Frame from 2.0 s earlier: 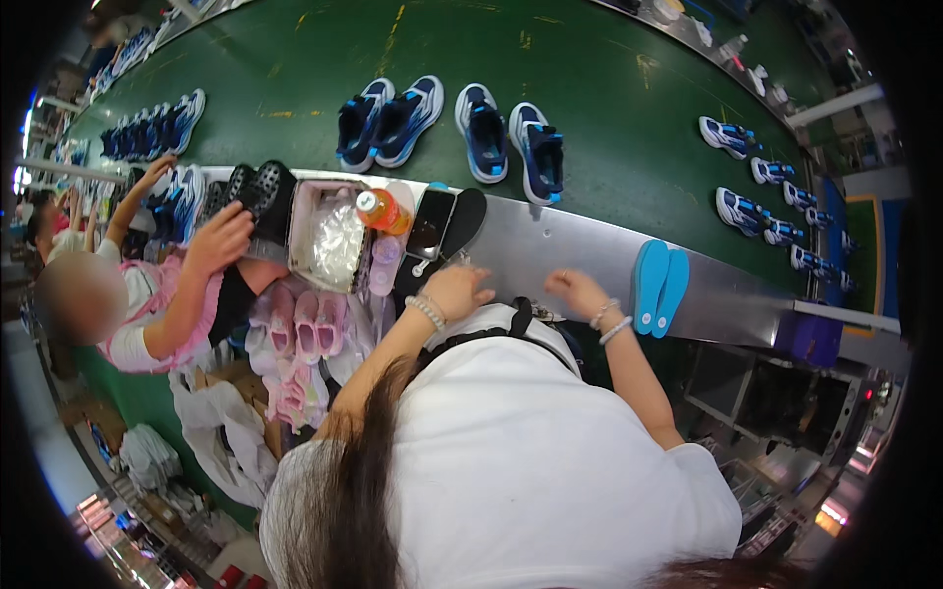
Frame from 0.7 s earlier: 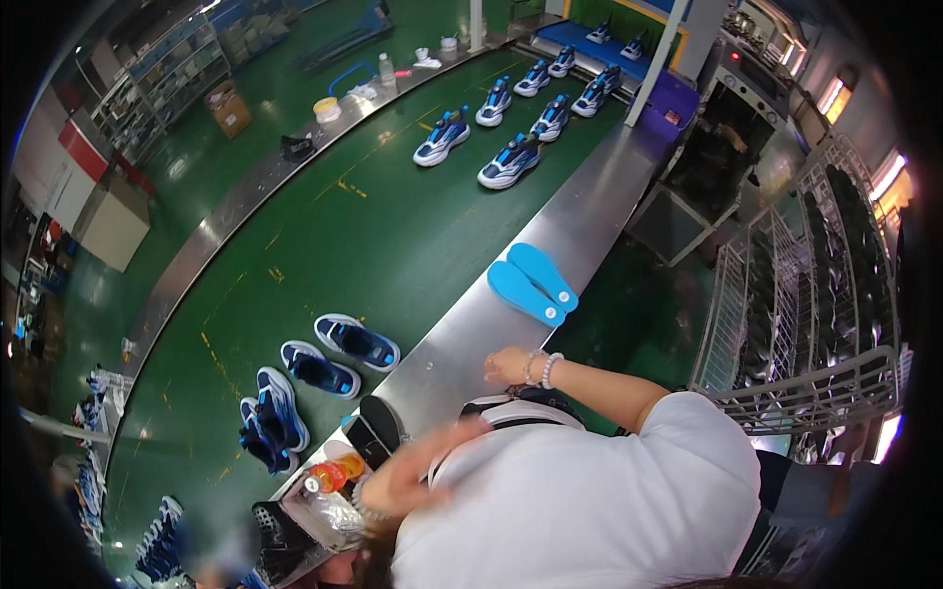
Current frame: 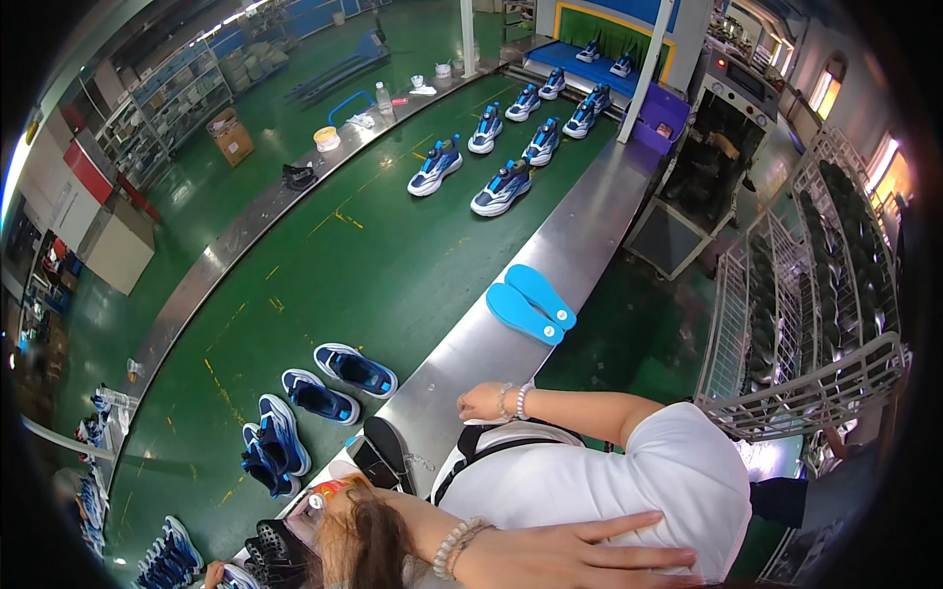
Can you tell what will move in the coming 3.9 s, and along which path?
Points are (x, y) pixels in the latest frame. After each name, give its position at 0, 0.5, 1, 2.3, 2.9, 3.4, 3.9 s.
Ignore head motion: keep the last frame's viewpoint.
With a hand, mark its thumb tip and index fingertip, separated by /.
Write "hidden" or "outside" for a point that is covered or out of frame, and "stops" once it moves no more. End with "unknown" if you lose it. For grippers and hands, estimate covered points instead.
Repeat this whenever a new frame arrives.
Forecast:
left hand: outside/(649, 587) outside/(540, 540) (514, 518)/(529, 465) (546, 378)/(551, 371) (671, 423)/(670, 422) (756, 460)/(751, 459) (778, 534)/(769, 537)
right hand: (463, 417)/(466, 411) (458, 409)/(452, 397) (545, 301)/(563, 283) (607, 482)/(607, 487) (597, 584)/(589, 580) (722, 503)/(715, 500) (609, 588)/(604, 584)

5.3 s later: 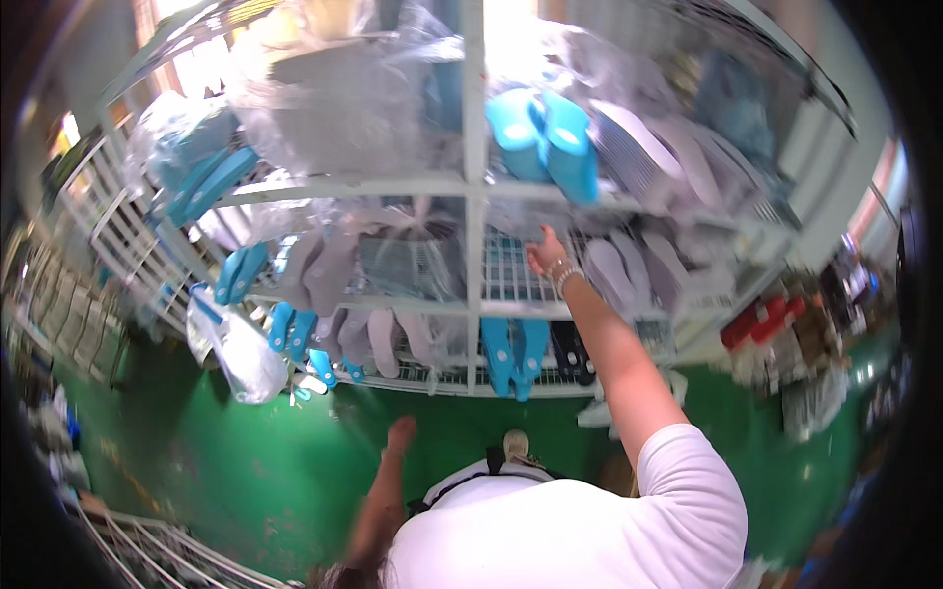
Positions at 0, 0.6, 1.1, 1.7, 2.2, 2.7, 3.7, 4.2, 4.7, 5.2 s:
clear plastic bag: (523, 218) (531, 241) (540, 267) (528, 303) (527, 313) (545, 305) (531, 323) (542, 325) (540, 330) (383, 382)
stack of blue insoles: hidden hidden (538, 262) (538, 262) (538, 262) (538, 262) (530, 284) (539, 293) (560, 293) (616, 293)
stack of blue insoles: hidden hidden (508, 263) (508, 263) (508, 263) (504, 270) (499, 280) (509, 293) (481, 349) (336, 410)
left hand: (412, 421)/(413, 422) (423, 505)/(423, 502) (431, 416)/(438, 412) (527, 386)/(528, 362) (511, 324)/(504, 318) (545, 246)/(545, 225) (507, 305)/(496, 293) (505, 309)/(498, 298) (489, 379)/(481, 363) (355, 437)/(351, 422)
right hand: (527, 248)/(538, 228) (526, 245)/(529, 245) (530, 339)/(539, 342) (556, 377)/(561, 368) (544, 345)/(537, 325) (540, 310)/(535, 305) (526, 290)/(537, 276) (538, 306)/(536, 308) (575, 339)/(574, 308) (629, 317)/(600, 313)

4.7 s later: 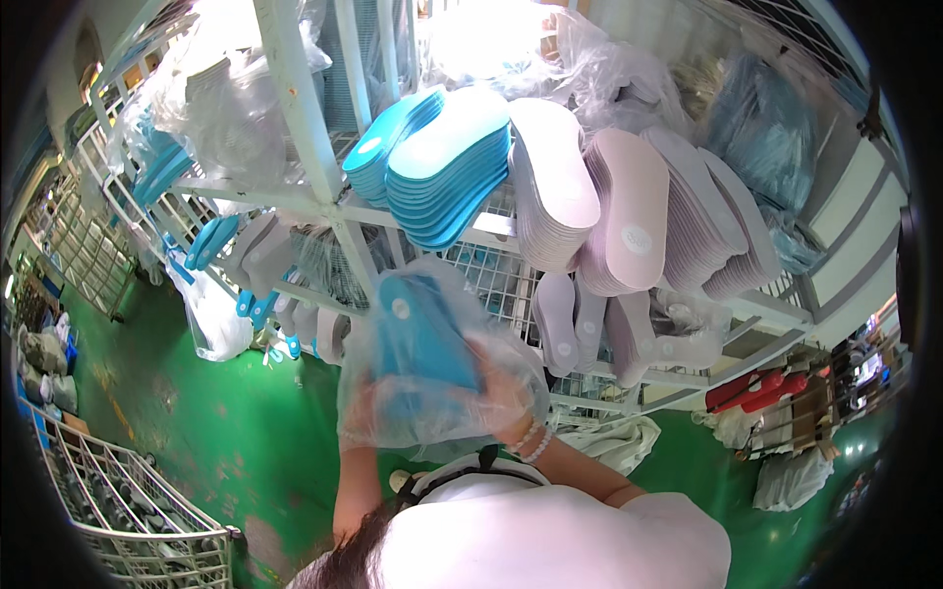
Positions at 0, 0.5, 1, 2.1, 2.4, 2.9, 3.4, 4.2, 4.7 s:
clear plastic bag: (439, 361) (293, 371) (363, 429) (239, 420) (232, 360) (224, 359) hidden hidden hidden
stack of blue insoles: (427, 336) (477, 356) (477, 319) hidden hidden hidden hidden (497, 316) (497, 316)
stack of blue insoles: (392, 361) (249, 387) (326, 438) (230, 423) (165, 411) (158, 361) (155, 385) (168, 298) (236, 337)
left hand: (388, 394)/(388, 375) (255, 415)/(261, 399) (321, 465)/(327, 454) (230, 471)/(230, 438) (168, 452)/(169, 430) (160, 382)/(167, 374) (156, 398)/(162, 399) (161, 324)/(174, 310) (231, 369)/(248, 347)
right hand: (461, 384)/(474, 348) (524, 379)/(499, 362) (473, 330)/(493, 314) (273, 415)/(271, 420) (248, 337)/(254, 332) (234, 342)/(243, 344) (241, 293)/(251, 293) (158, 306)/(181, 291) (218, 347)/(251, 339)

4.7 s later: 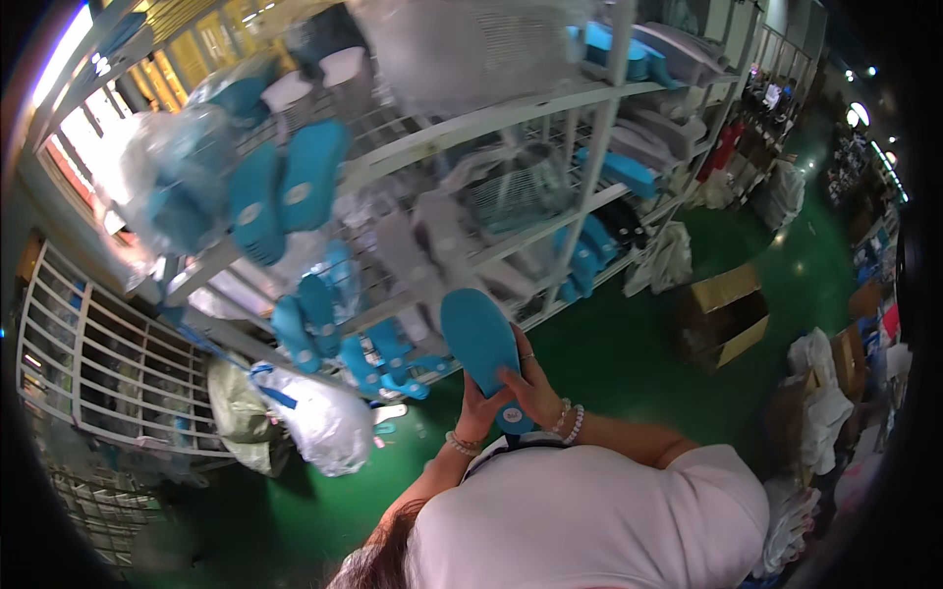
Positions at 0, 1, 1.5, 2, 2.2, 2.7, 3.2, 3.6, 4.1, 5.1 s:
stack of blue insoles: (622, 171) (631, 172) (811, 345) (821, 474) (822, 523) hidden hidden hidden hidden hidden
stack of blue insoles: (485, 353) (765, 390) (810, 450) (819, 497) hidden hidden hidden hidden hidden hidden
left hand: (512, 389)/(494, 356) (650, 200)/(643, 184) (777, 329)/(780, 322) (816, 468)/(810, 475) (816, 523)/(808, 530) unknown
right hand: (499, 370)/(512, 329) (762, 406)/(750, 412) (792, 465)/(782, 464) (806, 497)/(798, 495) (805, 544)/(796, 542) unknown

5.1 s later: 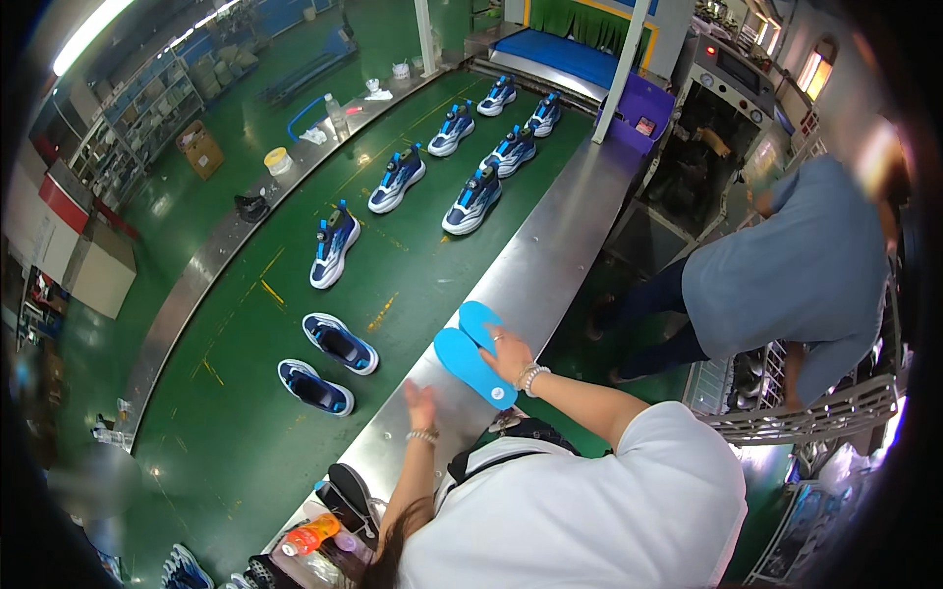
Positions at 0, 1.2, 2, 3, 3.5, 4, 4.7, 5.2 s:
navy and white sneaker: (315, 387) (335, 384) (333, 379) (343, 379) (326, 386) stops
navy and white sneaker: (340, 343) (340, 343) (340, 343) (340, 343) (366, 346) (370, 351) (366, 347) (362, 345)
single blue insole: hidden hidden hidden hidden (512, 318) (470, 307) hidden hidden
left hand: (425, 390)/(407, 382) (344, 374)/(329, 374) (341, 384)/(339, 382) (377, 377)/(368, 374) (408, 361)/(392, 347) (357, 346)/(350, 348) (364, 350)/(360, 353) (367, 354)/(359, 352)
right hand: (482, 357)/(490, 324) (407, 379)/(404, 374) (358, 388)/(359, 384) (417, 367)/(409, 355) (518, 339)/(528, 301) (472, 326)/(478, 307) (382, 353)/(388, 356) (378, 358)/(380, 354)

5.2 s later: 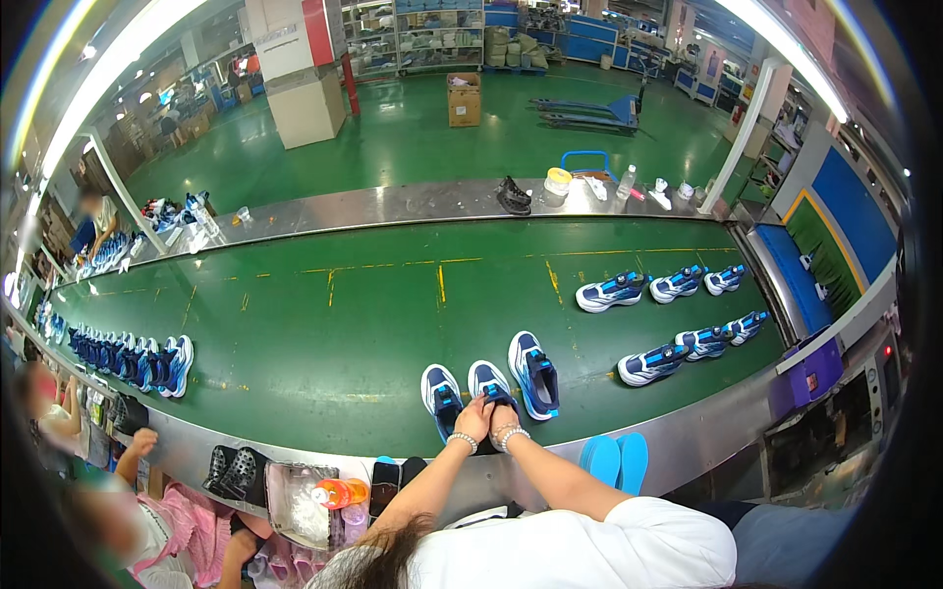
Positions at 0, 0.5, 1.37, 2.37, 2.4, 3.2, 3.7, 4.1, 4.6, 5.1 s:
navy and white sneaker: (533, 374) (533, 374) (533, 374) (528, 389) (528, 390) (521, 382) (538, 385) (528, 390) (515, 405) (531, 399)
single blue insole: hidden hidden (609, 465) (564, 414) (564, 414) hidden hidden hidden hidden hidden
left hand: (492, 405)/(485, 397) (507, 419)/(505, 412) (490, 432)/(484, 433) (524, 379)/(515, 389) (524, 380)/(515, 388) (526, 383)/(515, 393) (533, 388)/(524, 381) (530, 399)/(525, 390) (529, 428)/(521, 420) (535, 420)/(527, 412)
right hand: (490, 410)/(493, 408) (506, 458)/(507, 438) (599, 489)/(620, 461) (569, 427)/(572, 425) (570, 426)/(571, 424) (524, 393)/(523, 400) (534, 416)/(532, 408) (549, 441)/(544, 433) (570, 439)/(566, 434) (650, 475)/(672, 453)

